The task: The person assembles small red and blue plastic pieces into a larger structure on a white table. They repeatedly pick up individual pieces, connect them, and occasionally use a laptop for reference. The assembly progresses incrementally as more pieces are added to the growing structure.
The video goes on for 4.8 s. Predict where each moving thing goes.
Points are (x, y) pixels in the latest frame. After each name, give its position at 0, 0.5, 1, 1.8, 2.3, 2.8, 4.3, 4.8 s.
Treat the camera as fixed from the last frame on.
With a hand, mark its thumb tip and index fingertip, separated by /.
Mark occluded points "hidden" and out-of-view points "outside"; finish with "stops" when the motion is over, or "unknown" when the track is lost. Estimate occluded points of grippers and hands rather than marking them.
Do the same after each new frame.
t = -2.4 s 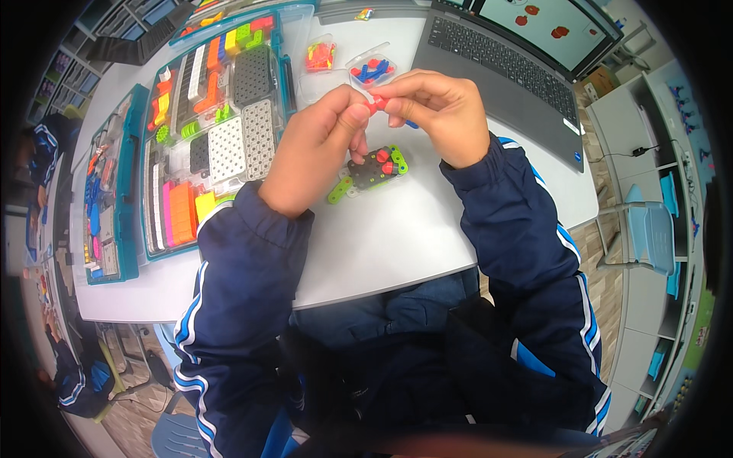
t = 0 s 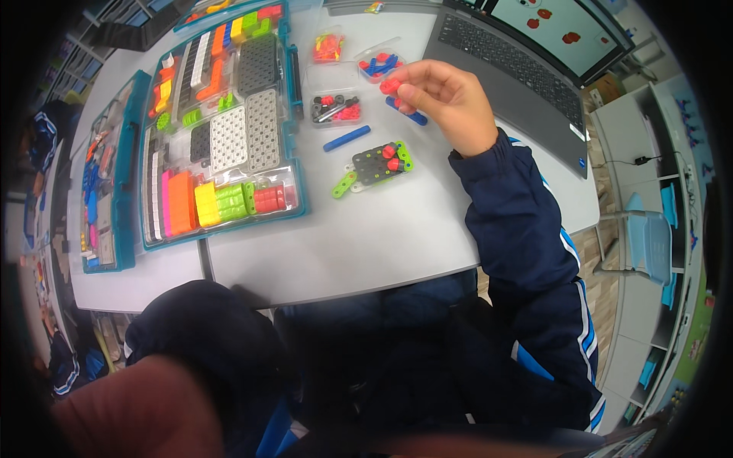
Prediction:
red plastic connector piece: (391, 87) (432, 66) (479, 83) (480, 79) (478, 60) (393, 73) (406, 78) (416, 87)
right hand: (402, 88)/(391, 80) (444, 72)/(440, 62) (483, 97)/(494, 86) (483, 91)/(494, 82) (478, 68)/(486, 61) (402, 83)/(406, 68) (410, 82)/(405, 78) (405, 87)/(406, 79)

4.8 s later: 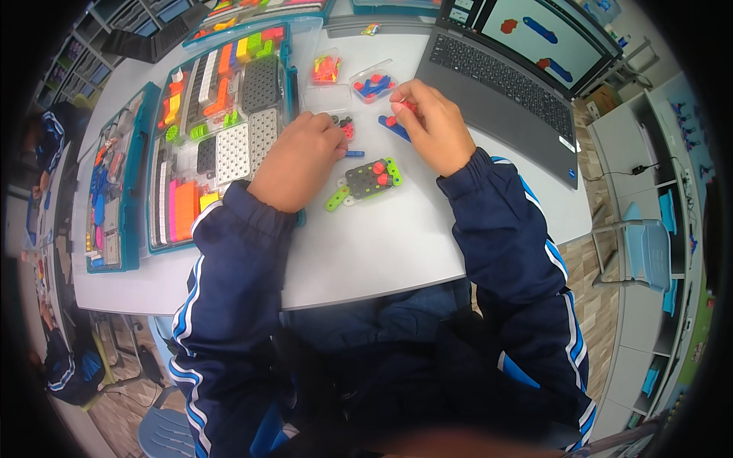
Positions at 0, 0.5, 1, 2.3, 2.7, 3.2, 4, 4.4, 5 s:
red plastic connector piece: (407, 106) (416, 110) hidden (388, 101) stops
blue beam with red pin: (397, 128) (397, 128) (385, 124) (360, 101) (366, 102) (364, 96) (357, 96) (361, 97) (357, 103)
left hand: (338, 152)/(337, 145) (343, 157)/(340, 148) (351, 139)/(347, 120) (346, 119)/(356, 98) (350, 123)/(357, 101) (348, 119)/(355, 102) (341, 111)/(350, 100) (342, 114)/(349, 103) (344, 120)/(348, 108)
right hand: (396, 107)/(397, 99) (407, 112)/(418, 109) (392, 130)/(400, 119) (388, 108)/(384, 89) (384, 109)/(381, 91) (388, 107)/(384, 89) (391, 103)/(381, 88) (387, 110)/(391, 86) (384, 113)/(388, 89)

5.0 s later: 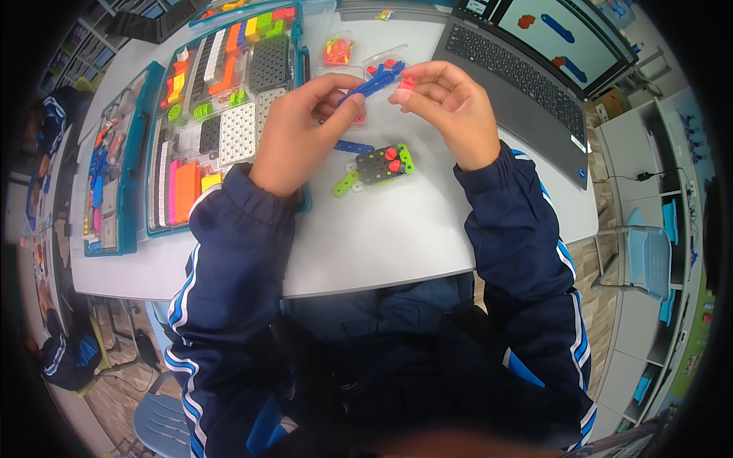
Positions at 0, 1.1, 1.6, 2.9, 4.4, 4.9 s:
red plastic connector piece: (405, 86) (381, 109) (383, 104) (371, 122) (385, 109) (381, 113)
blue beam with red pin: (373, 85) (369, 99) (372, 92) (369, 99) (355, 115) (351, 121)
right hand: (399, 97)/(404, 73) (383, 120)/(374, 88) (385, 114)/(377, 83) (383, 128)/(370, 114) (388, 116)/(380, 101) (385, 120)/(374, 105)

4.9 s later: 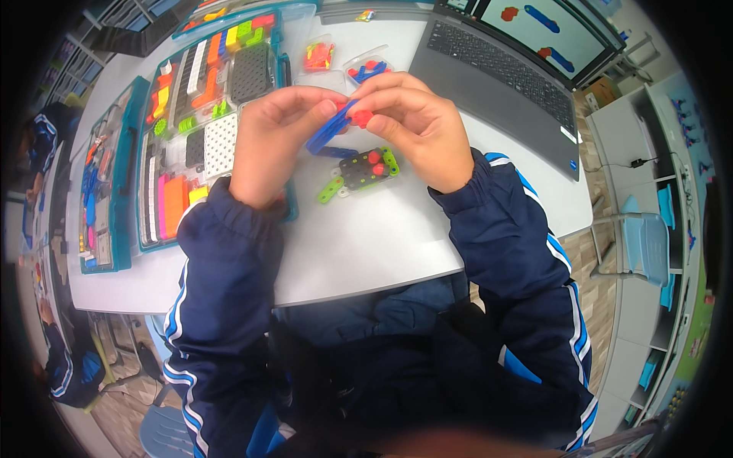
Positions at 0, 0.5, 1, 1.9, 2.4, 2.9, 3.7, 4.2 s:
red plastic connector piece: (361, 117) (363, 117) (366, 114) (371, 111) (365, 120) (367, 126) (369, 136) (378, 124)
blue beam with red pin: (331, 127) (331, 125) (338, 115) (338, 113) (332, 123) (332, 126) (333, 131) (337, 118)
left hand: (333, 101)/(341, 100) (333, 99)/(341, 99) (330, 94)/(344, 100) (326, 114)/(338, 84) (334, 115)/(342, 94) (332, 110)/(337, 83) (337, 112)/(351, 91) (342, 119)/(353, 105)
right hand: (365, 124)/(353, 110) (366, 124)/(356, 111) (378, 118)/(361, 107) (374, 117)/(362, 102) (369, 128)/(358, 112) (368, 131)/(359, 118) (385, 130)/(366, 122) (379, 130)/(365, 114)

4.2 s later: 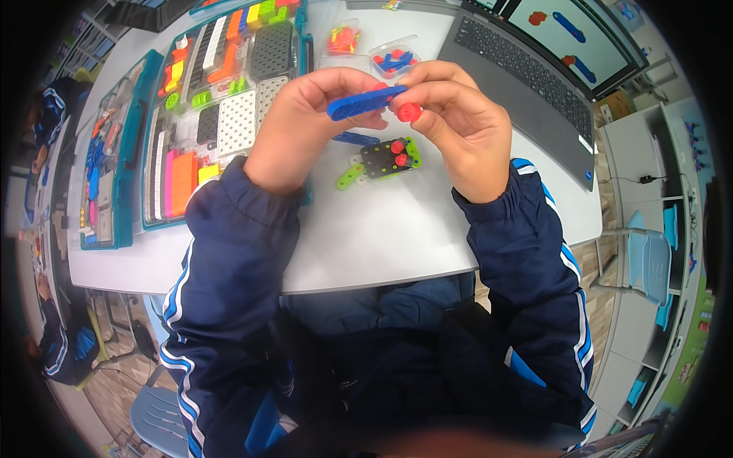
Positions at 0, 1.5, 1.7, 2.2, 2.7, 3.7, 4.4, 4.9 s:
red plastic connector piece: (409, 112) (412, 85) (409, 87) (412, 86) (401, 91) (382, 96) (385, 98) (391, 109)
blue beam with red pin: (365, 102) (387, 70) (384, 71) (387, 80) (387, 74) (395, 67) (399, 68) (413, 78)
left hand: (370, 104)/(381, 91) (349, 65)/(356, 75) (348, 66)/(355, 75) (347, 81)/(367, 84) (351, 79)/(364, 82) (358, 86)/(375, 84) (368, 91)/(380, 89) (368, 91)/(383, 88)
right hand: (408, 119)/(397, 101) (421, 92)/(412, 76) (419, 93)/(412, 78) (418, 90)/(413, 77) (406, 106)/(404, 85) (399, 110)/(399, 97) (399, 113)/(402, 99) (447, 67)/(441, 52)

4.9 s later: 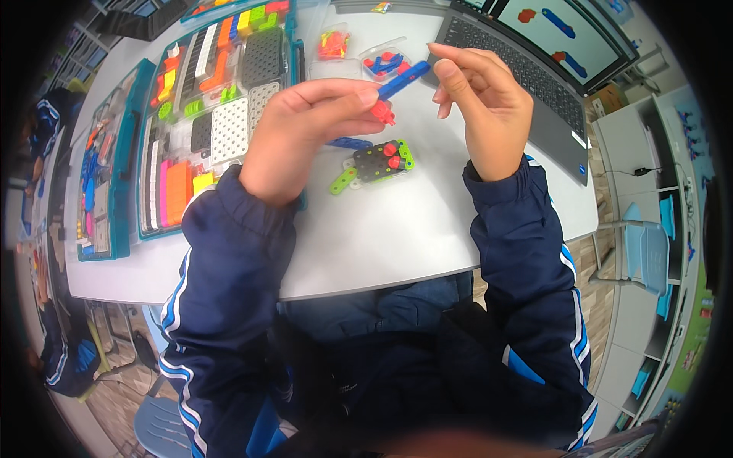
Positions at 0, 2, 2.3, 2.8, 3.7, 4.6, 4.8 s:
red plastic connector piece: (383, 112) (349, 98) (341, 93) stops
blue beam with red pin: (403, 80) (374, 88) (367, 84) stops
left hand: (359, 95)/(374, 92) (340, 80)/(356, 81) (332, 79)/(349, 79) stops
right hand: (437, 68)/(431, 53) (402, 92)/(403, 84) (401, 93)/(405, 69) (461, 76)/(500, 68) (457, 78)/(497, 68) (462, 72)/(499, 62) (462, 72)/(502, 61)

